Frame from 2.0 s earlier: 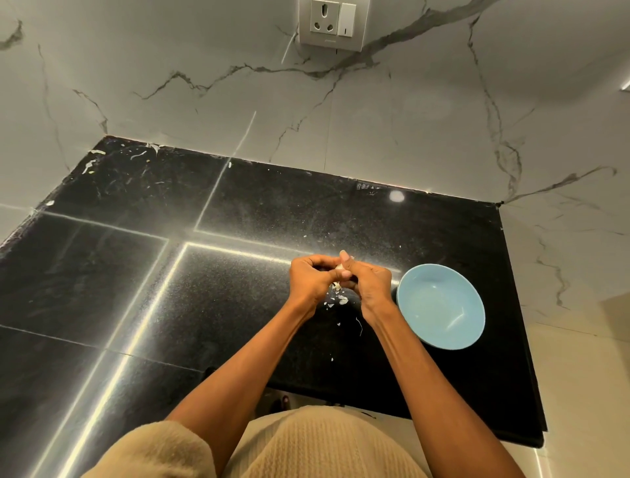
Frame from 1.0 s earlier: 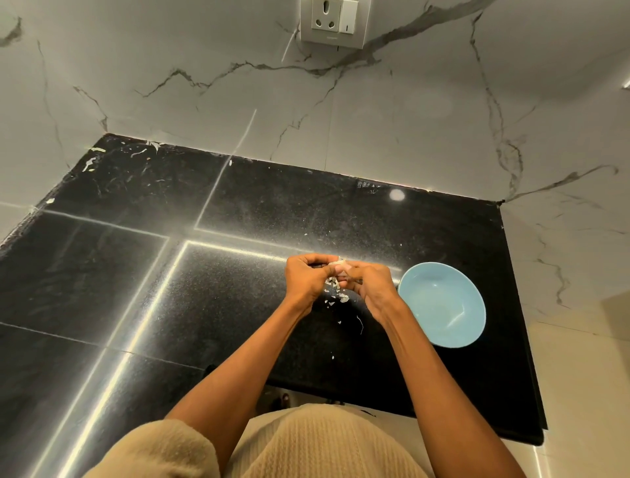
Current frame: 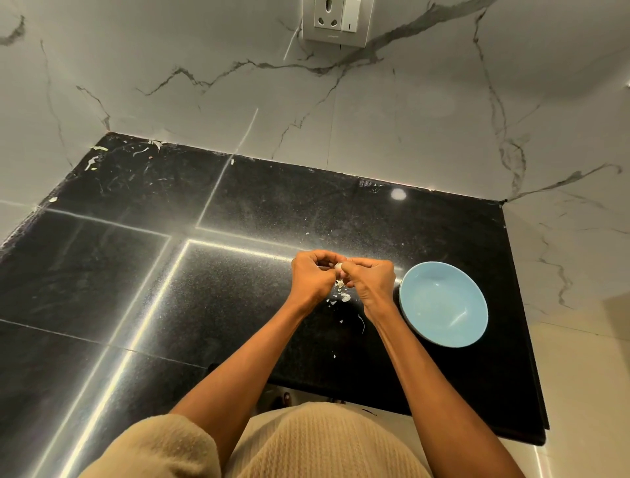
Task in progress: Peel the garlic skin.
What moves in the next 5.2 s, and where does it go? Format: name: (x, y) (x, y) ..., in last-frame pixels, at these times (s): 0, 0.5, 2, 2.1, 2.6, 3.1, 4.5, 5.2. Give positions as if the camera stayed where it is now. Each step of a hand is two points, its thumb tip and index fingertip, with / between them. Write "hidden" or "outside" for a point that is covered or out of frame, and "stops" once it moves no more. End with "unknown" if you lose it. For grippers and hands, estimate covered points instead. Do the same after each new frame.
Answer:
left hand: (340, 276)/(342, 265) (341, 280)/(340, 267) (342, 278)/(338, 277) (341, 279)/(337, 276) (327, 268)/(335, 264) (330, 260)/(336, 267) (340, 266)/(338, 263) (339, 265)/(338, 262)
right hand: (340, 268)/(340, 265) (336, 278)/(340, 269) (338, 278)/(341, 275) (336, 278)/(340, 276) (352, 273)/(348, 267) (354, 280)/(343, 272) (339, 269)/(337, 267) (341, 269)/(341, 264)

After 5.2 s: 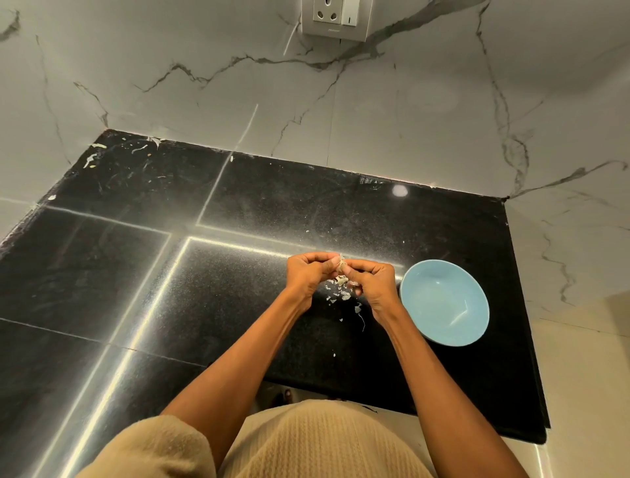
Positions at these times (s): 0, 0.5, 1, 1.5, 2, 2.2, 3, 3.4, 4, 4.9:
garlic bulb: (341, 263) (340, 262) (337, 265) (332, 261) (333, 260) (336, 255) (346, 268) (339, 277) (342, 284) (342, 261)
left hand: (339, 263)/(338, 260) (336, 266)/(336, 260) (334, 267)/(333, 263) (327, 260)/(331, 257) (328, 260)/(330, 258) (334, 250)/(339, 254) (342, 268)/(346, 264) (330, 276)/(329, 274) (317, 281)/(319, 277) (342, 269)/(340, 261)
right hand: (341, 268)/(341, 262) (342, 262)/(341, 259) (334, 266)/(335, 264) (333, 264)/(334, 261) (333, 262)/(338, 259) (339, 259)/(340, 257) (345, 269)/(345, 264) (346, 287)/(342, 281) (349, 294)/(342, 291) (345, 263)/(336, 252)

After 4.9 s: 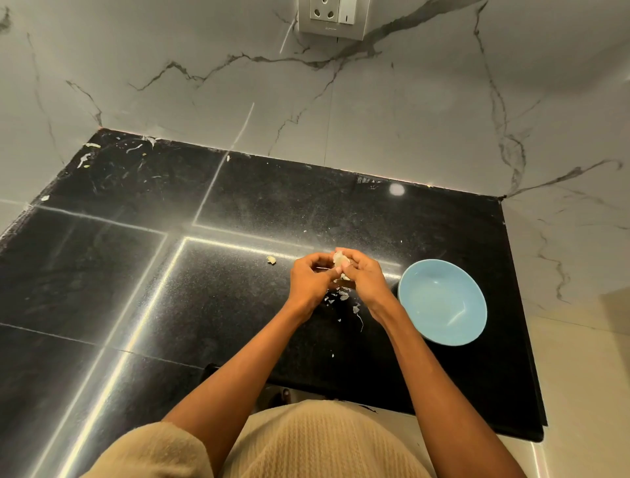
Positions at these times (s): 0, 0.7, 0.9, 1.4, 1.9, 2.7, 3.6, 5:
left hand: (340, 270)/(339, 261) (345, 265)/(346, 263) (346, 270)/(347, 265) (341, 273)/(345, 265) (338, 272)/(339, 263) (332, 272)/(338, 268) (331, 268)/(342, 269) (334, 282)/(344, 271)
right hand: (344, 263)/(334, 253) (343, 260)/(344, 264) (348, 267)/(343, 265) (352, 269)/(347, 269) (340, 267)/(339, 264) (353, 269)/(350, 273) (340, 268)/(333, 273) (339, 272)/(345, 268)

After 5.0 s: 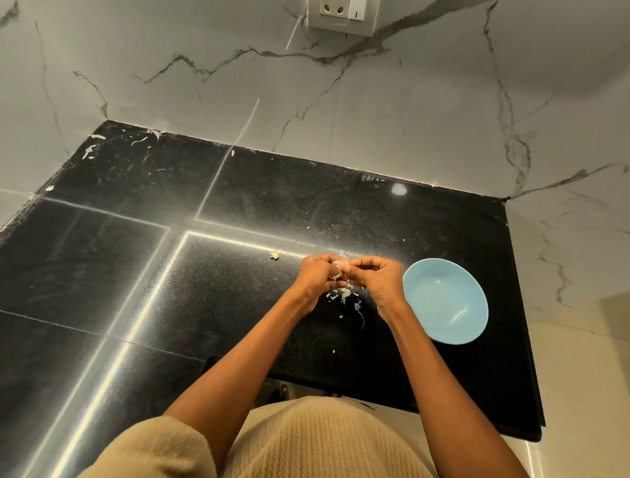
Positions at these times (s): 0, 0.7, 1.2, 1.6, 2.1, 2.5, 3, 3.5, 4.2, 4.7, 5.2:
left hand: (336, 278)/(347, 268) (343, 265)/(344, 267) (341, 266)/(342, 266) (339, 262)/(342, 264) (325, 268)/(326, 269) (318, 266)/(326, 259) (339, 263)/(336, 258) (340, 268)/(338, 269) (334, 274)/(341, 269) (338, 268)/(344, 266) (325, 268)/(335, 266)
right hand: (342, 269)/(348, 265) (344, 262)/(342, 256) (342, 261)/(343, 253) (343, 259)/(342, 257) (340, 280)/(338, 270) (341, 277)/(339, 264) (336, 262)/(336, 257) (343, 256)/(339, 263) (350, 261)/(346, 268) (355, 264)/(351, 273) (366, 266)/(361, 275)

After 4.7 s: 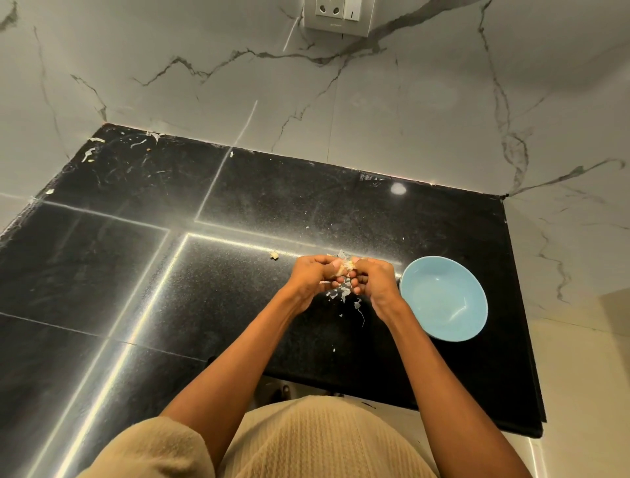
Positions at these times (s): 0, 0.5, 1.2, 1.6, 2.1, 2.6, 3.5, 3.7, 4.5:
garlic bulb: (344, 266) (331, 269) (330, 262) (333, 266) (336, 270) (338, 267) (343, 266) stops
left hand: (337, 267)/(343, 265) (325, 267)/(334, 265) (330, 257)/(333, 255) (333, 260)/(332, 258) (337, 275)/(339, 268) (337, 265)/(339, 265) (344, 274)/(344, 270) stops
right hand: (355, 263)/(350, 272) (365, 264)/(360, 274) (333, 264)/(334, 261) (331, 270)/(334, 263) (339, 272)/(340, 267) (337, 269)/(342, 265) (347, 272)/(347, 268) (347, 272)/(348, 267) (341, 270)/(348, 268)

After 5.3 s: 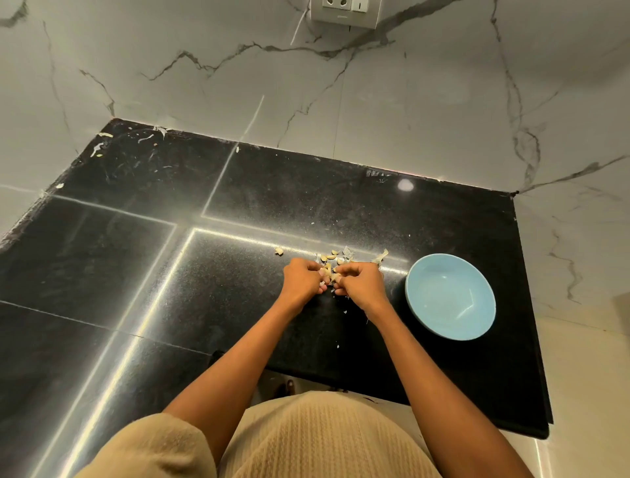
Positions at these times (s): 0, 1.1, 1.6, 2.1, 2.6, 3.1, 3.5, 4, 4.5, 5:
garlic bulb: (330, 276) (336, 264) (341, 264) (328, 273) (332, 266) (332, 265) (334, 267) (336, 274) stops
left hand: (317, 275)/(325, 273) (336, 267)/(336, 262) (337, 265)/(337, 261) (317, 268)/(320, 263) (327, 275)/(330, 273) (332, 276)/(333, 267) (323, 273)/(327, 267) (326, 278)/(329, 275) (335, 270)/(333, 272) (334, 266)/(333, 272)
right hand: (345, 285)/(336, 274) (337, 263)/(338, 263) (347, 263)/(342, 261) (341, 274)/(336, 268) (331, 266)/(332, 261) (330, 269)/(334, 259) (344, 273)/(338, 265) (341, 281)/(341, 273) (339, 275)/(341, 272) (343, 281)/(347, 275)

